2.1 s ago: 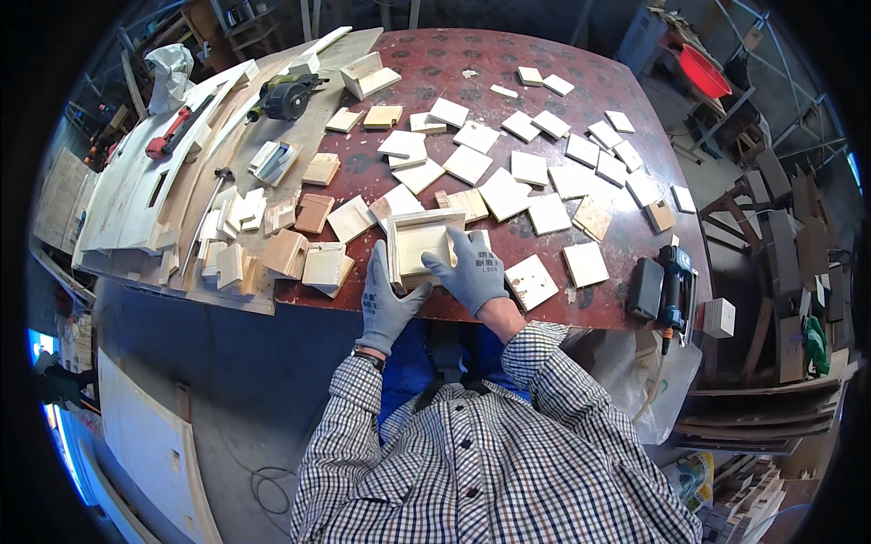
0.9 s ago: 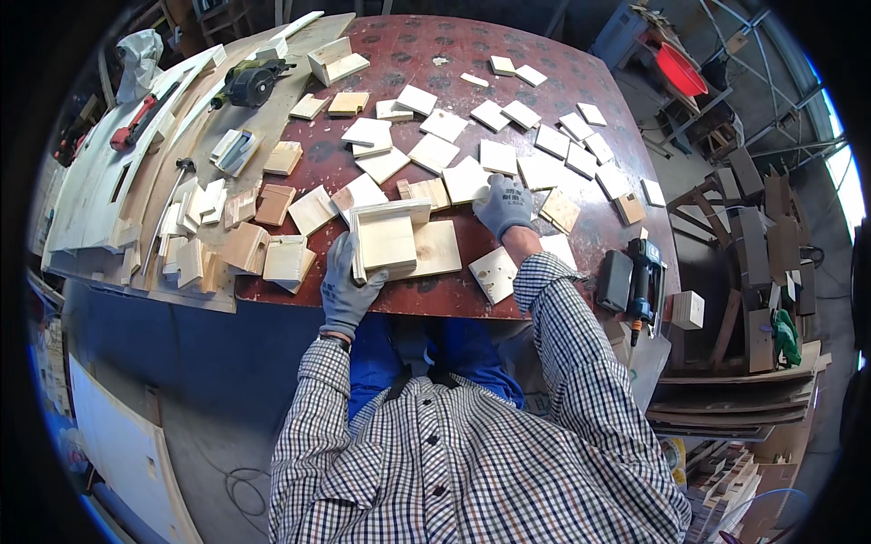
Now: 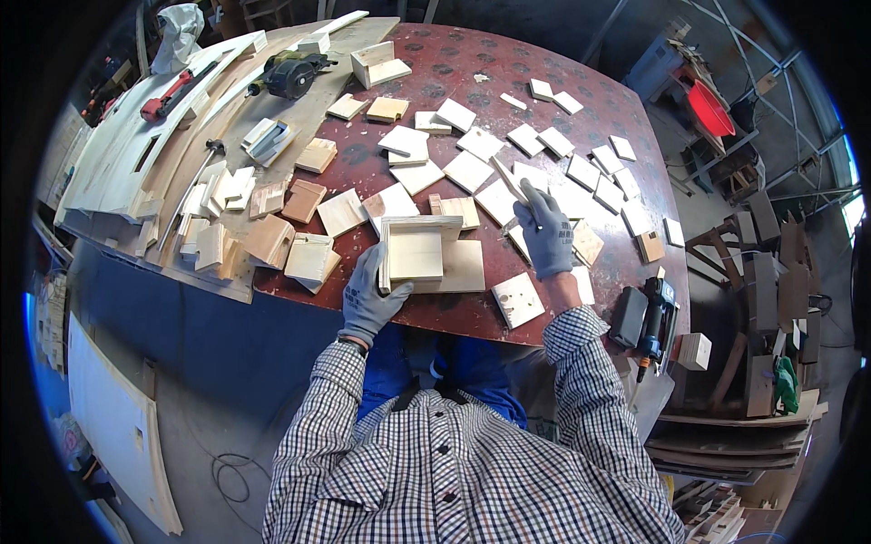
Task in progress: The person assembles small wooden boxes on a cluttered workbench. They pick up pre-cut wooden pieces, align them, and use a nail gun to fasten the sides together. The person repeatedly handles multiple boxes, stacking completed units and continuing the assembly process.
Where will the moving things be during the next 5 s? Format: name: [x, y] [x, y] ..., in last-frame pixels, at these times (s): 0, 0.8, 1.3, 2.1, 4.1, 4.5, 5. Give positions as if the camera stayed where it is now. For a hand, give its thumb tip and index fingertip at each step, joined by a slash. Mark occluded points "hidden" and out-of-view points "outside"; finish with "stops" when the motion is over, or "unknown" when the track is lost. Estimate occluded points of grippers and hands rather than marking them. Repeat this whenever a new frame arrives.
plain pale wooden square: [509, 180] [412, 245] [411, 249] stops
brown wooden square: [587, 242] [587, 242] [587, 242] [587, 242] [582, 232] [589, 251] [611, 244]
left hand: [410, 288]/[382, 245] [410, 282]/[380, 243] [412, 283]/[382, 242] [417, 286]/[405, 250] [397, 281]/[382, 250] stops
right hand: [520, 207]/[521, 183] [425, 282]/[413, 248] [416, 272]/[431, 231] [426, 276]/[436, 235] [568, 236]/[591, 231] [584, 241]/[589, 239] [603, 267]/[612, 244]

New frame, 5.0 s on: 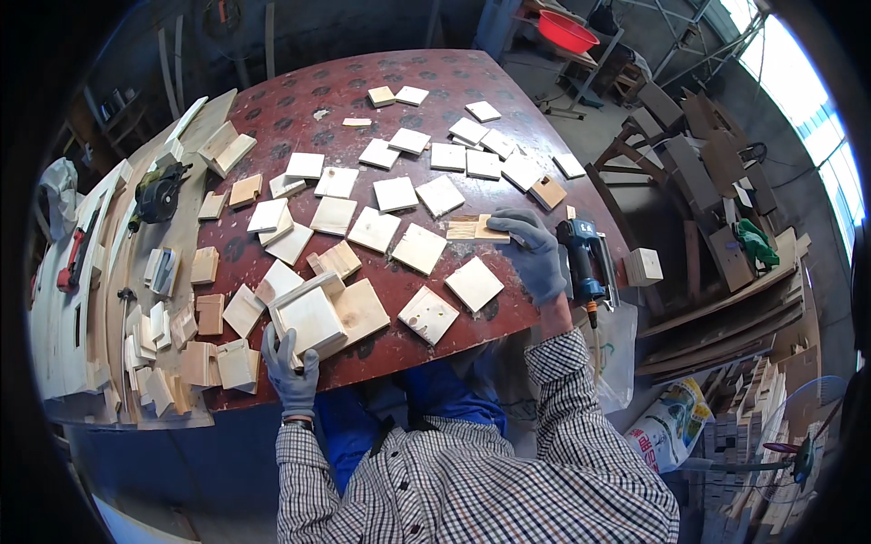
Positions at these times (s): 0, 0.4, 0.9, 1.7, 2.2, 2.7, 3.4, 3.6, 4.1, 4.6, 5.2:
brown wooden square: [476, 228] [486, 223] [497, 230] [490, 241] stops
plain pale wooden square: [440, 196] [440, 196] [440, 196] [440, 196] [447, 193] [419, 162] [419, 182] [424, 201] [438, 208] stops
plain pale wooden square: [419, 249] [419, 249] [419, 249] [414, 250] [410, 264] stops
right hand: [493, 247]/[490, 222] [503, 234]/[502, 214] [512, 222]/[518, 213] [410, 256]/[425, 228] [385, 210]/[412, 179] [435, 162]/[414, 164] [417, 202]/[425, 172] [424, 220]/[433, 187] [441, 232]/[448, 209] [431, 342]/[453, 295] [426, 358]/[461, 299]

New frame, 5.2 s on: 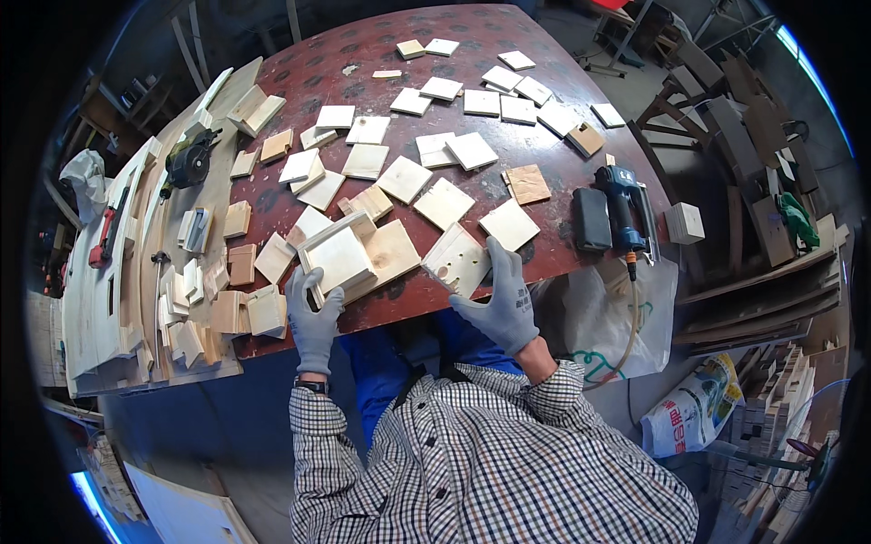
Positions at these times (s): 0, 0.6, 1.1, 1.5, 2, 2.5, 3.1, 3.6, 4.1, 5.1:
plain pale wooden square: [338, 260] [328, 254] [311, 249] [300, 257] [300, 256] [333, 253] [334, 258] [335, 257] [337, 259] [345, 282]
wooden square with dark knots: [457, 260] [425, 271] [342, 262] [338, 257] [339, 258] hidden hidden hidden hidden hidden
left hand: [336, 291]/[317, 274] [324, 280]/[307, 262] [305, 279]/[292, 263] [299, 287]/[283, 274] [300, 283]/[284, 271] [333, 286]/[316, 268] [344, 291]/[309, 267] [345, 285]/[311, 260] [338, 284]/[309, 259] [341, 313]/[315, 285]
right hand: [456, 299]/[494, 239] [432, 305]/[452, 246] [360, 280]/[354, 227] [361, 277]/[366, 234] [365, 283]/[364, 236] [370, 287]/[366, 235] [363, 292]/[365, 235] [361, 273]/[364, 233] [366, 277]/[368, 235] [369, 313]/[378, 286]

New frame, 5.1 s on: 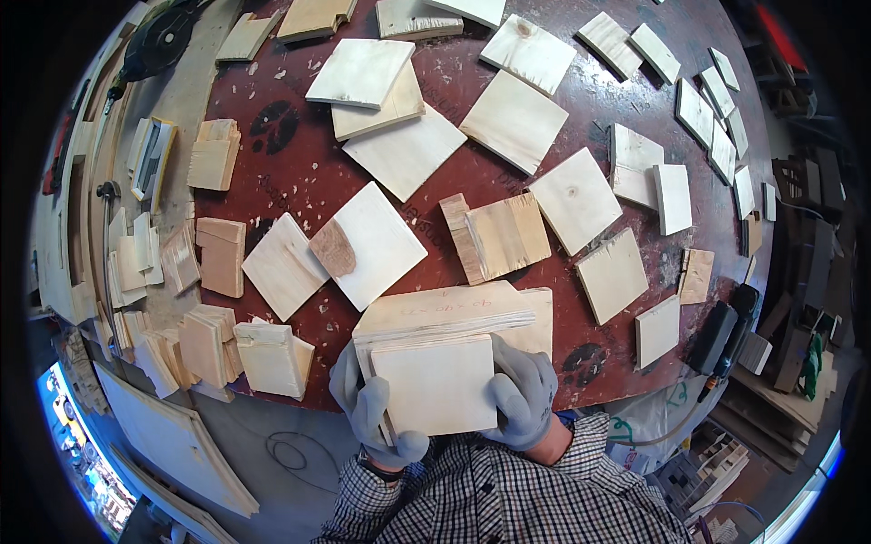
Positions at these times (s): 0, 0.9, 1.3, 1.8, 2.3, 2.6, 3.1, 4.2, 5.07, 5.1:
plain pale wooden square: [434, 386] [306, 369] [512, 504] [683, 304] [668, 289] [717, 317] [680, 315] stops
wooden square with dark knots: hidden [443, 377] [443, 377] [443, 377] [443, 377] [443, 377] [443, 377] [436, 372] [436, 398] [446, 392]
plain pale wooden square: [657, 330] [657, 330] [657, 330] [657, 330] [657, 330] [657, 330] [616, 317] [645, 336] stops
left hand: [423, 436]/[376, 373] [315, 406]/[305, 363] [464, 484]/[469, 451] [439, 357]/[420, 306] [435, 357]/[415, 299] [436, 354]/[419, 302] [430, 353]/[414, 304] [434, 381]/[393, 351] [436, 362]/[366, 321] [437, 361]/[365, 319]
right hand: [455, 414]/[479, 381] [447, 373]/[495, 302] [532, 481]/[546, 437] [674, 303]/[672, 289] [659, 293]/[674, 279] [700, 313]/[701, 302] [620, 327]/[616, 314] [463, 377]/[488, 317] [486, 368]/[493, 327] [495, 364]/[505, 321]

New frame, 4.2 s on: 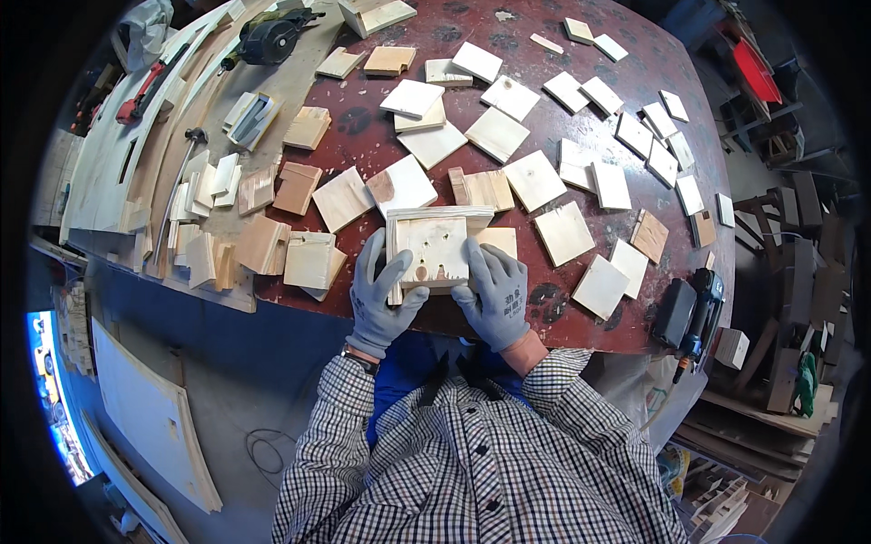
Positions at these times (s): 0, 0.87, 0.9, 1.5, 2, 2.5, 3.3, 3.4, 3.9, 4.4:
left hand: [429, 291]/[405, 250] [432, 281]/[391, 230] [433, 280]/[390, 228] [429, 272]/[391, 224] [434, 279]/[390, 225] [427, 278]/[390, 230] [428, 285]/[402, 242] [426, 285]/[401, 242] [414, 282]/[388, 239] [419, 284]/[395, 241]
right hand: [451, 289]/[472, 240] [466, 254]/[472, 223] [472, 245]/[480, 221] [481, 245]/[495, 258] [461, 257]/[484, 264] [447, 280]/[467, 225] [429, 292]/[481, 223] [429, 292]/[483, 222] [423, 293]/[472, 219] [435, 286]/[449, 232]

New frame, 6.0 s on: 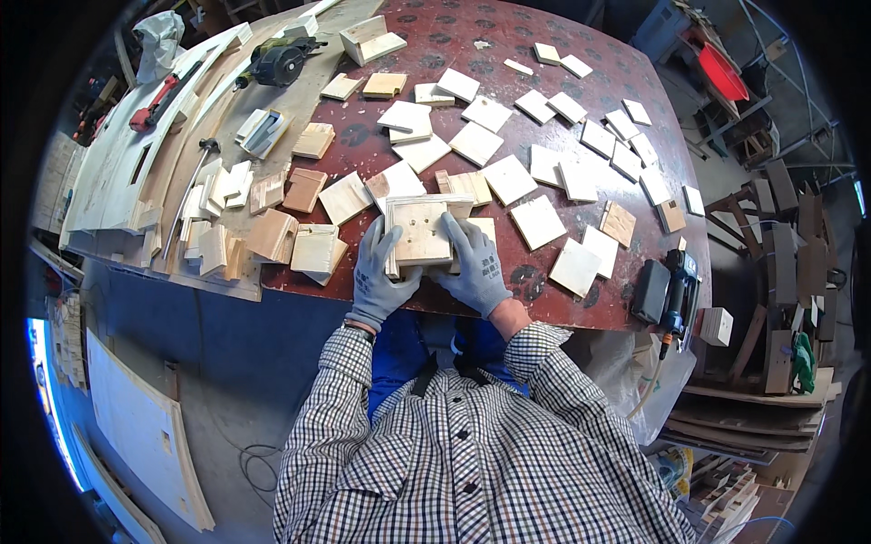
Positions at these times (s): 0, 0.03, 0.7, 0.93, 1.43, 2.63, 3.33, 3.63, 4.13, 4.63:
wooden square with dark knots: [421, 231] [420, 231] [424, 231] [425, 232] [425, 233] [427, 234] [416, 232] [412, 229] [408, 230] [400, 227]
left hand: [416, 268]/[398, 226] [416, 268]/[398, 226] [414, 269]/[400, 227] [417, 269]/[401, 228] [422, 263]/[404, 231] [429, 265]/[403, 230] [421, 263]/[395, 230] [414, 261]/[389, 227] [404, 259]/[381, 225] [393, 255]/[372, 225]
right hand: [433, 273]/[446, 215] [433, 273]/[447, 214] [449, 268]/[456, 222] [448, 269]/[455, 223] [445, 270]/[455, 225] [448, 273]/[456, 227] [441, 271]/[451, 223] [440, 274]/[450, 227] [604, 261]/[620, 250] [556, 275]/[593, 254]

